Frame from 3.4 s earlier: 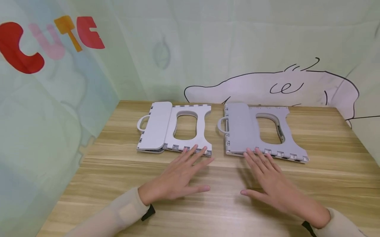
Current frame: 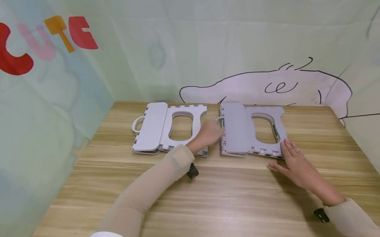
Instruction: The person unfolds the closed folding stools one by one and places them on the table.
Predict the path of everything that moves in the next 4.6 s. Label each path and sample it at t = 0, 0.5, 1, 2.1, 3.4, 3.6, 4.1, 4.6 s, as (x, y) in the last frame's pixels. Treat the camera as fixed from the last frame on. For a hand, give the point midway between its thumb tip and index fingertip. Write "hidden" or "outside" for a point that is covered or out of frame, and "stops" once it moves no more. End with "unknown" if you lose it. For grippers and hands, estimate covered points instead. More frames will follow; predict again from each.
gray plastic folding stool: (254, 130) (254, 130) (257, 127) (264, 123) (280, 117) (282, 116) (290, 113) (295, 112)
left hand: (214, 130) (214, 125) (217, 119) (225, 100) (254, 84) (258, 83) (272, 77) (281, 73)

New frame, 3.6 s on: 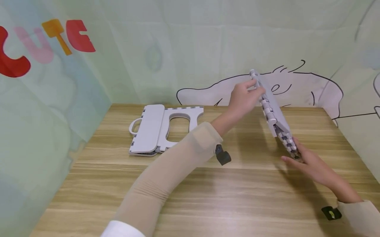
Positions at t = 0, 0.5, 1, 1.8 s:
gray plastic folding stool: (277, 117) (284, 114) (289, 112) (297, 111)
left hand: (253, 85) (266, 79) (275, 75) (289, 72)
right hand: (279, 144) (282, 143) (283, 146) (287, 146)

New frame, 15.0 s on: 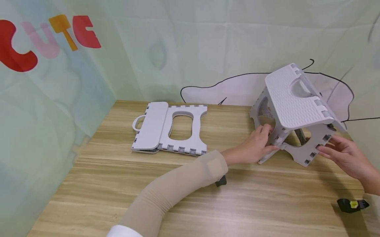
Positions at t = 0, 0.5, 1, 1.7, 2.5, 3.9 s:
left hand: (266, 138) (263, 138) (261, 138) (260, 129) (264, 93) (282, 91)

